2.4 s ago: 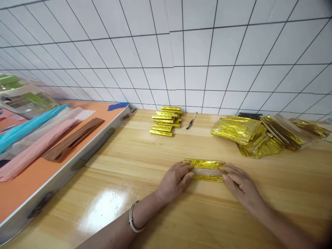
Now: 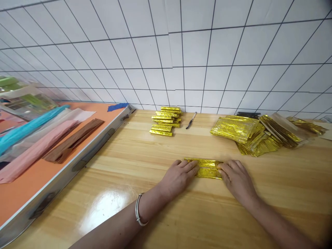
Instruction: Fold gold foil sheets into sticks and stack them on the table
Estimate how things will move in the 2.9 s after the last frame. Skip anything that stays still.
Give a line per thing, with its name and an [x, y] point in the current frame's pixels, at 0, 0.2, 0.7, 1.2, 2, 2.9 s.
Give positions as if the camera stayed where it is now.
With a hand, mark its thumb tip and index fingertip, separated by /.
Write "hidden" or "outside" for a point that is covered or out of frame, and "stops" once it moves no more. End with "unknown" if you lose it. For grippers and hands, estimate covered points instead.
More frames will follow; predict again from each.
left hand: [193, 176]/[200, 168] [194, 175]/[201, 168] [198, 178]/[201, 173] [209, 213]/[205, 173] [209, 207]/[203, 169] [205, 178]/[201, 152]
right hand: [221, 170]/[218, 167] [222, 171]/[218, 169] [222, 171]/[219, 169] [223, 172]/[219, 170] [230, 195]/[226, 180] [202, 169]/[203, 153]

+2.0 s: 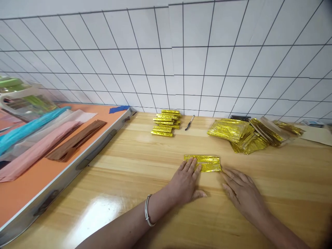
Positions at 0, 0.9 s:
left hand: [207, 196]/[202, 165] [204, 171]/[200, 149]
right hand: [226, 186]/[221, 174] [201, 166]/[202, 151]

